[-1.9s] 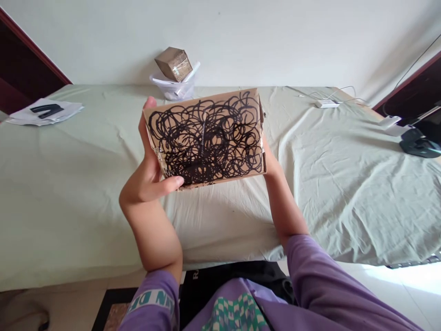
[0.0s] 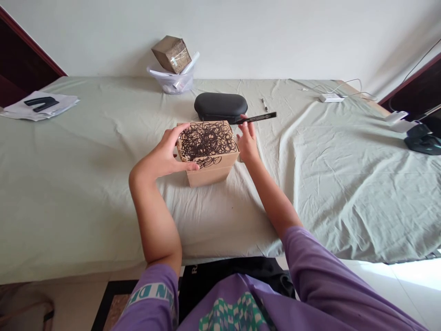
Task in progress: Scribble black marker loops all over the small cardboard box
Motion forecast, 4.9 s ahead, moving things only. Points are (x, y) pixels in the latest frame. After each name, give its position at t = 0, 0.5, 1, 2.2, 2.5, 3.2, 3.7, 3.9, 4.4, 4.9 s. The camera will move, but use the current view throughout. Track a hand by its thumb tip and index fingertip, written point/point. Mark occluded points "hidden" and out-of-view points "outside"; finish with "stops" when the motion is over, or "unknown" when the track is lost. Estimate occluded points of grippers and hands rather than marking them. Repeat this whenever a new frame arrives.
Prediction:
cardboard box with black scribbles: (208, 150) (211, 152) (216, 153) (217, 153) (192, 150) (199, 146) (207, 157) stops
black marker: (256, 119) (253, 151) (270, 131) (258, 136) (253, 136) (249, 132) (238, 148) (261, 151) (251, 155) (246, 149)
black marker cap: hidden hidden hidden hidden hidden (232, 121) (203, 139) (201, 135) (210, 137) (213, 150)
left hand: (200, 168)/(189, 124) (211, 177)/(195, 122) (206, 179)/(198, 127) (206, 179)/(199, 127) (184, 166)/(165, 126) (193, 159)/(178, 121) (209, 140)/(216, 130) (197, 135)/(213, 123) (211, 141)/(233, 128) (223, 155)/(238, 112)
right hand: (246, 119)/(241, 114) (224, 145)/(225, 149) (240, 127)/(243, 135) (230, 132)/(235, 141) (241, 120)/(236, 120) (229, 127)/(239, 122) (222, 148)/(223, 135) (250, 138)/(240, 120) (235, 138)/(234, 136) (231, 140)/(224, 144)

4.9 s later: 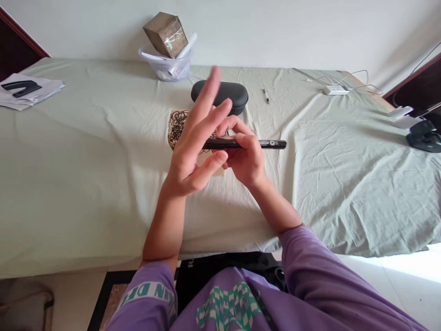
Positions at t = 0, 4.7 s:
cardboard box with black scribbles: (189, 136) (196, 126)
black marker: (247, 144) (228, 145)
left hand: (220, 150)/(240, 98) (194, 149)/(172, 111)
right hand: (230, 133)/(222, 138) (245, 140)/(248, 139)

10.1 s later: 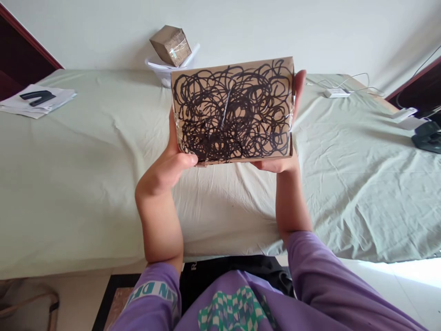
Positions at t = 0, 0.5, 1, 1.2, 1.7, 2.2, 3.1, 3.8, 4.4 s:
cardboard box with black scribbles: (234, 112) (236, 115) (223, 119) (209, 139) (199, 151) (199, 151) (200, 150) (206, 146) (206, 157)
black marker: hidden hidden hidden hidden (228, 140) (237, 140) hidden (241, 147) (275, 105)
left hand: (199, 161)/(198, 110) (207, 160)/(206, 104) (218, 177)/(187, 88) (204, 173)/(174, 105) (190, 169)/(172, 119) (191, 168)/(174, 120) (192, 167)/(176, 121) (187, 147)/(172, 113) (203, 146)/(190, 115)

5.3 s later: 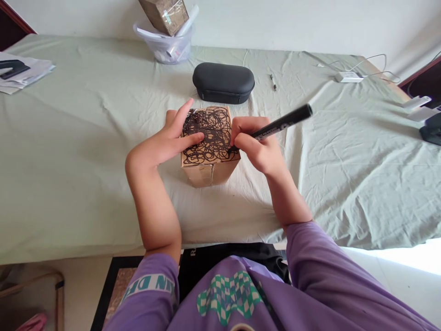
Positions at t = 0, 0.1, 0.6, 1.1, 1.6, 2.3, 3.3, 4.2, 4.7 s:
cardboard box with black scribbles: (209, 144) (207, 145) (203, 143) (203, 149) (203, 149) (203, 149) (202, 150) (210, 137) (212, 133)
black marker: (274, 127) (266, 136) (264, 116) (257, 127) (245, 146) (277, 134) hidden hidden hidden
black marker cap: hidden hidden hidden hidden (205, 137) (232, 138) hidden hidden hidden
black smartphone: (254, 136) (254, 136) (254, 136) (254, 136) (254, 136) (254, 136) (254, 136) (251, 118) (275, 86)
left hand: (203, 135)/(191, 99) (204, 136)/(190, 101) (192, 132)/(175, 116) (169, 113)/(150, 102) (204, 118)/(203, 129) (234, 123)/(227, 133) (193, 170)/(186, 111) (198, 162)/(185, 98) (206, 156)/(189, 93)
right hand: (229, 139)/(241, 149) (225, 142)/(235, 150) (235, 105)/(235, 111) (232, 128)/(229, 124) (218, 153)/(210, 146) (241, 113)/(207, 104) (232, 137)/(230, 135) (241, 122)/(242, 125) (295, 72)/(254, 78)

